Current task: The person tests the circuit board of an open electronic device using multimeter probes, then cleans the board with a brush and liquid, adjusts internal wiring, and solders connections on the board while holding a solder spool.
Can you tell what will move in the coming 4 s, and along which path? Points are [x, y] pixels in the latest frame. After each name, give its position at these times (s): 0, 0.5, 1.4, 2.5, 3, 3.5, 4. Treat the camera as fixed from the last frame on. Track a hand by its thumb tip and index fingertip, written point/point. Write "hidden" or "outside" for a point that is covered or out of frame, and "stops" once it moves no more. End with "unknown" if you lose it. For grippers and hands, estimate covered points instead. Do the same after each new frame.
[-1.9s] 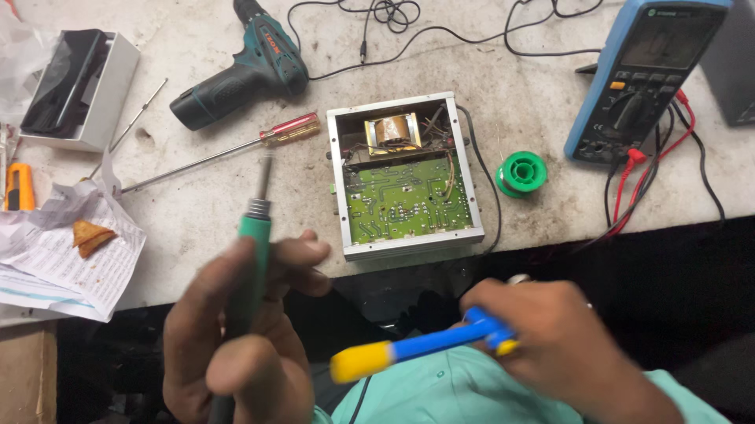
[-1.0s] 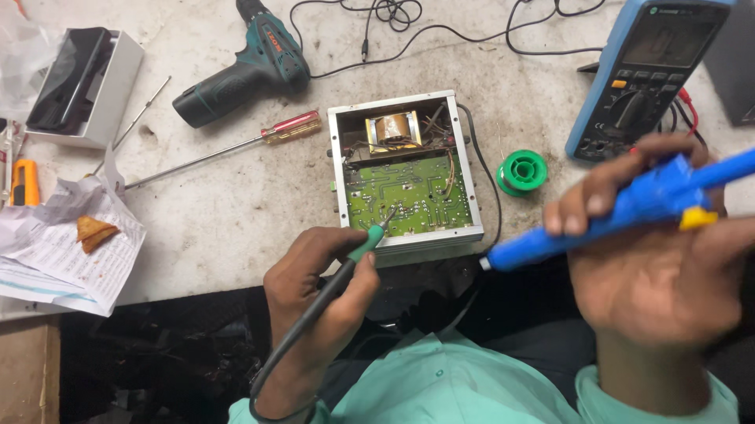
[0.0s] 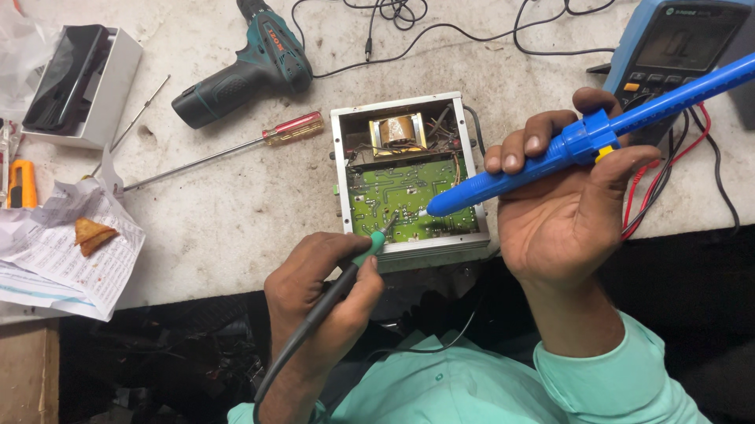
soldering iron with green and black handle: [344, 280] [344, 280] [341, 279] [341, 276] [338, 277] [271, 297] [397, 311]
blue and yellow desoldering pump: [587, 139] [583, 140] [575, 138] [546, 142] [542, 145] [477, 339] [443, 374]
left hand: [371, 264]/[368, 244] [370, 264]/[366, 244] [370, 258]/[365, 241] [367, 256]/[363, 241] [366, 255]/[362, 241] [282, 363]/[295, 260] [410, 354]/[409, 282]
right hand: [649, 167]/[573, 126] [642, 170]/[566, 128] [628, 168]/[558, 124] [596, 159]/[532, 123] [583, 163]/[527, 130] [464, 350]/[468, 320] [435, 381]/[422, 358]

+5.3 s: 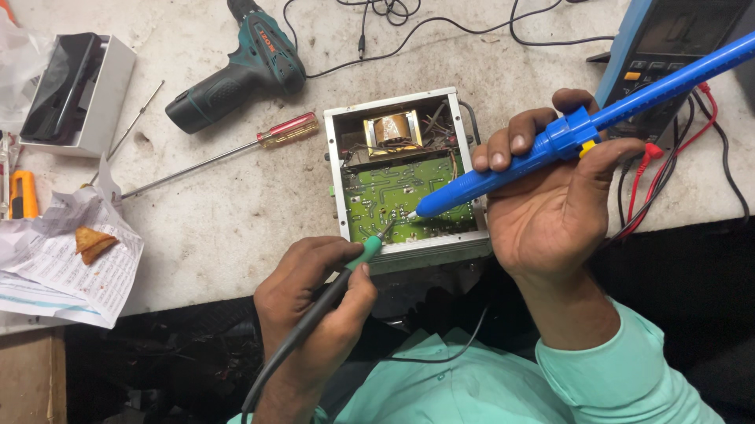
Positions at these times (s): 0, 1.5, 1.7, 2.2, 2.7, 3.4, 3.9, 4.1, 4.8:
soldering iron with green and black handle: [337, 283] [334, 280] [333, 282] [322, 285] [371, 287] [260, 266] [398, 275] [484, 292] outside
blue and yellow desoldering pump: [570, 135] [541, 140] [539, 143] [599, 150] [462, 352] outside [730, 52] stops
left hand: [363, 270]/[357, 250] [358, 265]/[356, 247] [360, 266]/[358, 249] [348, 260]/[342, 239] [397, 349]/[416, 265] [289, 290]/[279, 253] [398, 292]/[432, 251] [480, 325]/[503, 276] [389, 309]/[399, 268]
right hand: [631, 159]/[551, 124] [595, 165]/[526, 129] [593, 164]/[524, 129] [681, 183]/[583, 141] [469, 367]/[443, 335] [732, 140]/outside [582, 253]/[574, 254] [491, 355]/[480, 312] outside

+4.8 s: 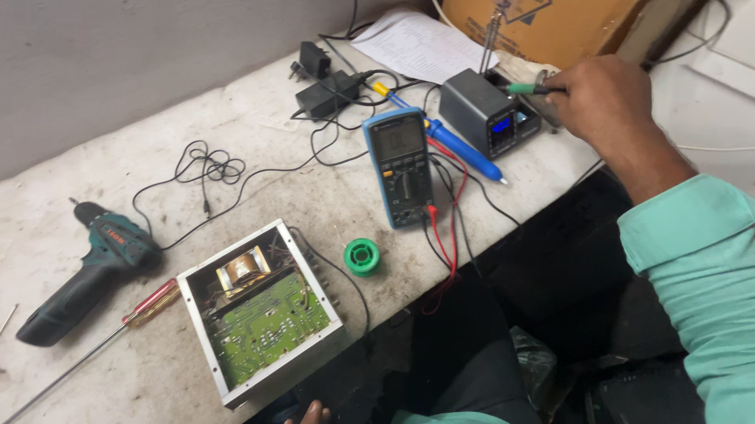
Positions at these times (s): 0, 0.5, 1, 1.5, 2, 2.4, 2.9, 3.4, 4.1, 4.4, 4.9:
crumpled printed paper: outside outside outside outside outside outside outside outside [352, 409] outside outside
left hand: outside/[340, 376] outside/[343, 406] outside outside outside outside outside outside outside/[377, 398] outside outside

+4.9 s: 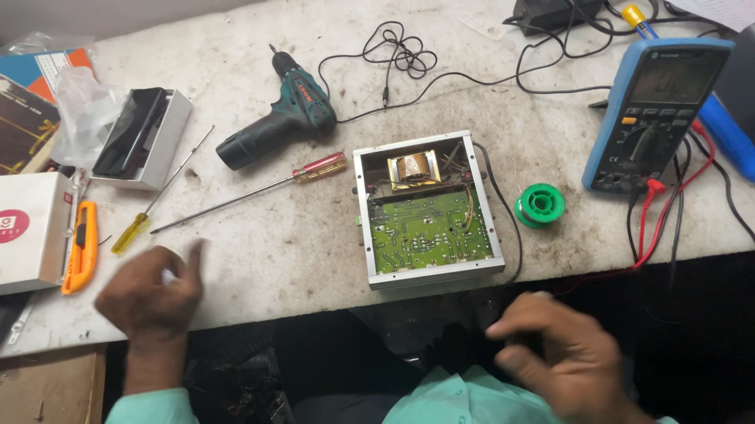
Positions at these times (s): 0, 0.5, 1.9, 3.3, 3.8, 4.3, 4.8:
open metal device with green circuit board: [428, 210] [428, 210] [392, 163] [388, 184] stops
small blue-tipped switch: hidden hidden hidden hidden [488, 170] [488, 150] [488, 150]
left hand: [196, 250]/[177, 281] [226, 280]/[172, 248] [370, 160]/[323, 124] [358, 221]/[305, 187] [358, 220]/[304, 188] [361, 223]/[304, 191] [365, 232]/[305, 198]
right hand: [501, 362]/[498, 335] [520, 332]/[517, 307] [440, 191]/[438, 177] [412, 177]/[411, 166] [482, 180]/[492, 167] [390, 236]/[403, 206] [382, 219]/[408, 207]

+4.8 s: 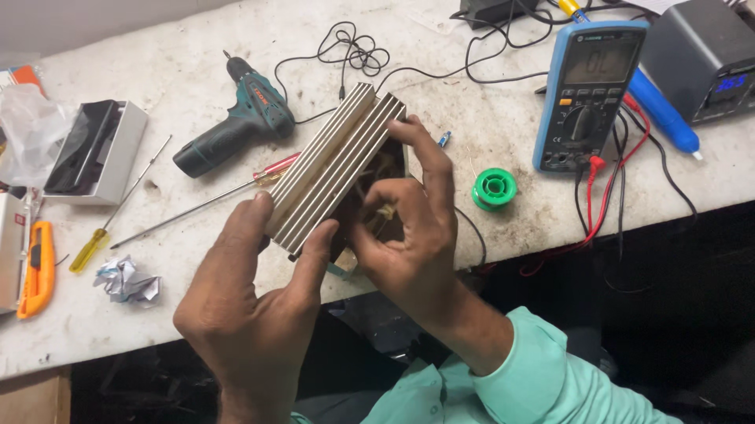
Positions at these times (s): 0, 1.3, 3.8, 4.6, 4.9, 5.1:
open metal device with green circuit board: [342, 177] [340, 176] [331, 206] stops
small blue-tipped switch: hidden [375, 218] [325, 383] [349, 395] [358, 391] [367, 389]
left hand: [324, 227]/[259, 197] [327, 229]/[259, 193] outside outside/[302, 417] outside/[314, 410] [331, 420]/[322, 408]
right hand: [342, 213]/[365, 199] [386, 229]/[392, 223] [343, 382]/[333, 370] [366, 403]/[354, 389] [367, 395]/[358, 378] [374, 400]/[363, 382]

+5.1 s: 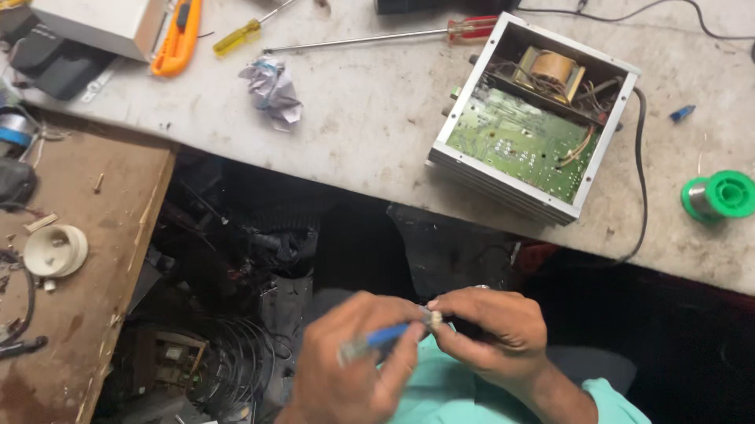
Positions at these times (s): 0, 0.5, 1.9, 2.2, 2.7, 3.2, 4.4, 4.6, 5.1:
small blue-tipped switch: [433, 317] [448, 306] [452, 312] [456, 321] [455, 320] [466, 337] [493, 318] [493, 320] [502, 308]
small blue-handled brush: [386, 336] [395, 335] [403, 365] [392, 348] [408, 353] [406, 367] [413, 342] [432, 351] [448, 362]
left hand: [413, 328]/[412, 313] [427, 331]/[422, 316] [439, 334]/[448, 317] [424, 327]/[442, 325] [442, 343]/[443, 329] [462, 358]/[457, 344] [466, 336]/[461, 323] [486, 339]/[480, 327] [494, 344]/[489, 332]
right hand: [434, 329]/[434, 309] [461, 313]/[456, 296] [463, 319]/[455, 304] [464, 329]/[455, 314] [462, 336]/[480, 302] [468, 354]/[527, 342] [503, 327]/[533, 311] [506, 328]/[534, 314] [510, 315]/[505, 291]

